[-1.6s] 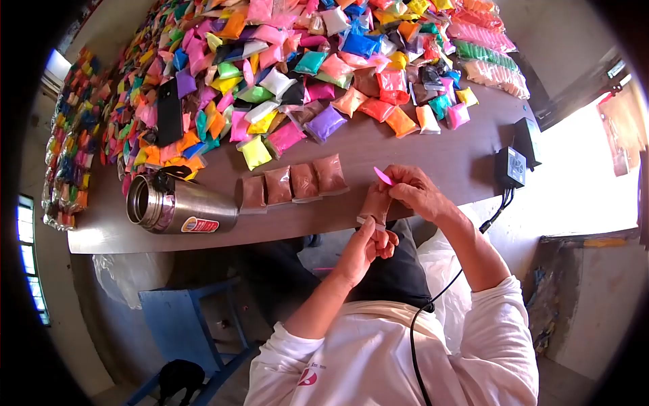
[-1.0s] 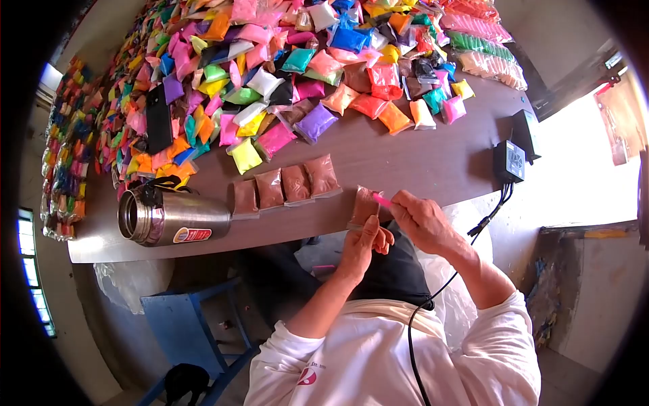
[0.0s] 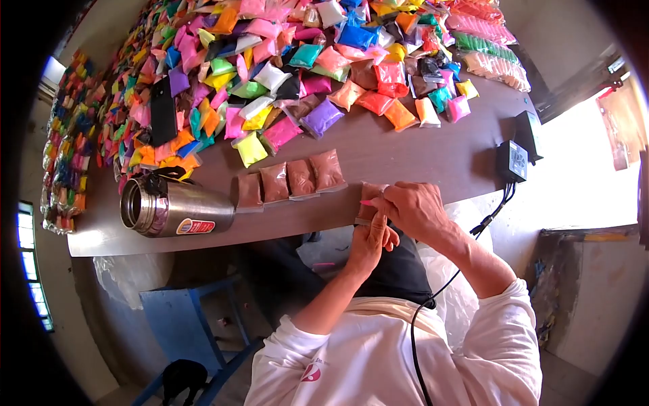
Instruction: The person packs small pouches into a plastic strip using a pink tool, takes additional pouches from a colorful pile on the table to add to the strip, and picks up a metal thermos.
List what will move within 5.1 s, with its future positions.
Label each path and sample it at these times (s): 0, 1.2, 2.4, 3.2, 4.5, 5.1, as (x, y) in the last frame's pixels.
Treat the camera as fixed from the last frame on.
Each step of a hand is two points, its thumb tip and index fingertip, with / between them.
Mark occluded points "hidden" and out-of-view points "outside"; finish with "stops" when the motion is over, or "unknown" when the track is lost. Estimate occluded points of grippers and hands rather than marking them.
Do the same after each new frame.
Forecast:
pink plastic tool: (368, 203) (374, 171) (357, 157) hidden (355, 177) (399, 80)
brown powder pouch: (370, 202) (372, 177) (347, 159) (348, 162) (350, 158) (343, 155)
left hand: (383, 211)/(384, 243) (357, 231)/(355, 253) (331, 237)/(335, 250) stops
right hand: (378, 203)/(393, 203) (378, 177)/(383, 166) (364, 161)/(368, 158) (270, 224)/(278, 219) (363, 184)/(361, 173) (400, 86)/(405, 89)

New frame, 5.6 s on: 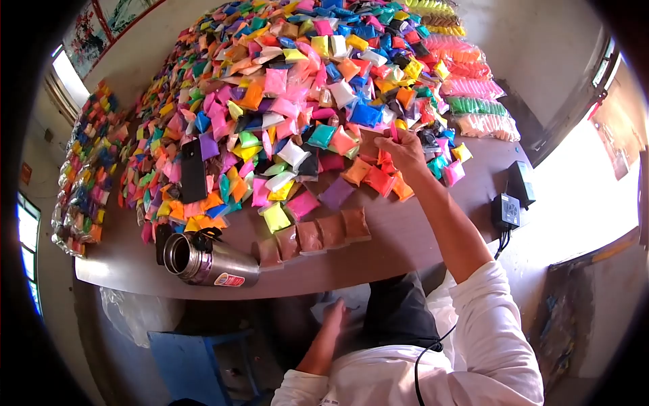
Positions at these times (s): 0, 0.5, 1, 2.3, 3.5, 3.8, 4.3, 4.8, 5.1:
pink plastic tool: (407, 202) (411, 248) (409, 243) (405, 261) (393, 259) (402, 231) (391, 262) (391, 250) (396, 235)
brown powder pouch: (371, 143) (397, 237) (397, 252) (395, 266) (392, 263) (396, 262) (394, 259) (394, 258) (397, 255)
left hand: (342, 298)/(343, 308) (368, 292)/(366, 308) (398, 274)/(397, 294) (400, 274)/(404, 300) (402, 271)/(398, 299) (400, 273)/(398, 300) (401, 268)/(404, 290) (401, 266)/(410, 278) (400, 266)/(408, 293)
right hand: (378, 141)/(381, 140) (410, 248)/(407, 241) (411, 244)/(410, 232) (417, 262)/(415, 260) (402, 257)/(412, 257) (412, 230)/(415, 230) (402, 258)/(411, 258) (403, 247)/(409, 245) (406, 236)/(411, 233)

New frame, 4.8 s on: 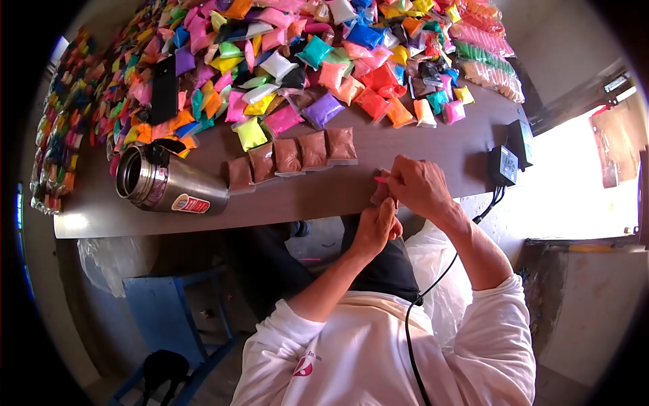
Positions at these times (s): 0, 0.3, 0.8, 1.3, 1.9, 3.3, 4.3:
pink plastic tool: (380, 180) (387, 164) (389, 184) (398, 178) (398, 173) (391, 188) (404, 193)
left hand: (391, 199)/(399, 216) (390, 199)/(395, 232) (390, 203)/(393, 237) (392, 207)/(393, 236) (383, 208)/(387, 236) (391, 200)/(388, 232) (388, 206)/(393, 235)
right hand: (395, 177)/(402, 176) (399, 166)/(404, 164) (399, 185)/(407, 185) (396, 181)/(402, 172) (408, 186)/(397, 185) (400, 188)/(414, 190) (402, 200)/(412, 189)

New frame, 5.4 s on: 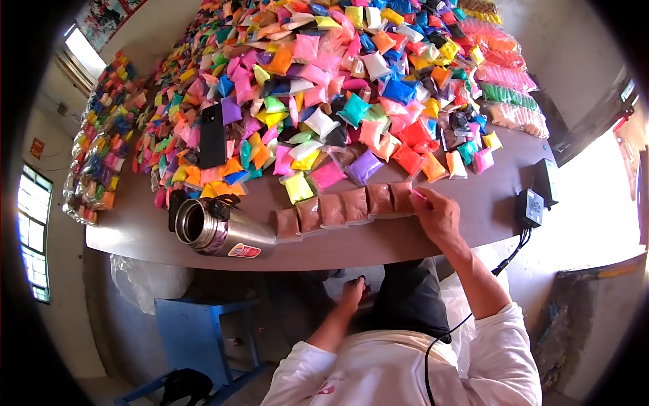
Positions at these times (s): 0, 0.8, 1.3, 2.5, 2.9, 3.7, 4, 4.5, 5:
pink plastic tool: (419, 195) (432, 190) (401, 127) (457, 196) (444, 252) (447, 262) (447, 265) (444, 267) (450, 267)
brown powder pouch: hidden hidden hidden (436, 214) (427, 266) (430, 278) stops
left hand: (362, 276)/(364, 287) (371, 281)/(373, 289) (365, 281)/(367, 289) (374, 282)/(371, 292) (398, 274)/(398, 294) (421, 286)/(424, 296) (423, 287)/(425, 299) (422, 289)/(424, 298) (419, 283)/(421, 296)
right hand: (417, 196)/(419, 189) (430, 193)/(429, 195) (397, 133)/(402, 131) (445, 204)/(432, 202) (429, 262)/(429, 266) (428, 271)/(424, 272) (428, 272)/(424, 271) (430, 269)/(419, 273) (434, 272)/(424, 274)

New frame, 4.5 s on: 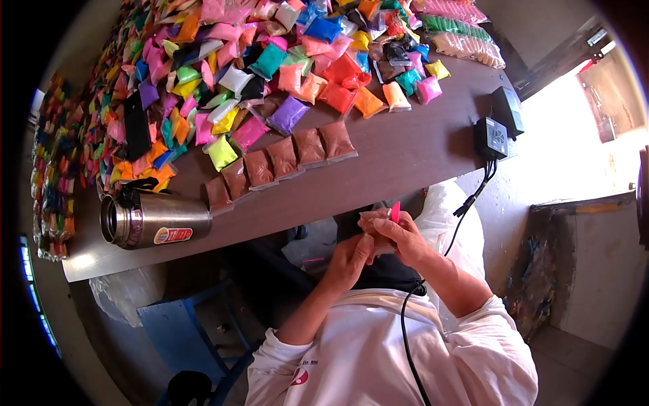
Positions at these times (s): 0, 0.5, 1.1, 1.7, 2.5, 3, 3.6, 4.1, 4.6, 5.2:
left hand: (372, 241)/(379, 251) (368, 235)/(376, 249) (364, 235)/(371, 256) (352, 231)/(376, 249) (372, 241)/(381, 257) (374, 241)/(377, 260) (366, 238)/(377, 258) (373, 242)/(376, 263) (375, 242)/(379, 262) (380, 244)/(379, 265)
right hand: (379, 217)/(367, 222) (383, 220)/(373, 224) (390, 220)/(363, 220) (383, 222)/(380, 228) (384, 217)/(378, 224) (378, 218)/(373, 227) (377, 226)/(371, 235) (380, 231)/(374, 238) (377, 228)/(377, 235) (379, 222)/(377, 229)

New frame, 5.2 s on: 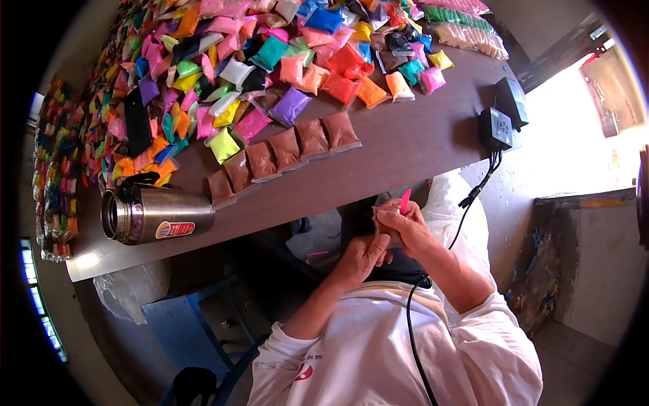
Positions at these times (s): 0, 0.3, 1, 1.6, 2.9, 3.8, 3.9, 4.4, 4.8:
left hand: (385, 236)/(384, 257) (379, 234)/(381, 255) (372, 231)/(368, 260) (373, 235)/(385, 250) (379, 235)/(384, 255) unknown
right hand: (384, 212)/(382, 220) (382, 221)/(380, 231) (397, 227)/(373, 224) (382, 216)/(375, 220) (395, 212)/(386, 220) (394, 207)/(383, 213) (390, 214)/(381, 218) (386, 207)/(380, 210) (386, 210)/(377, 210)

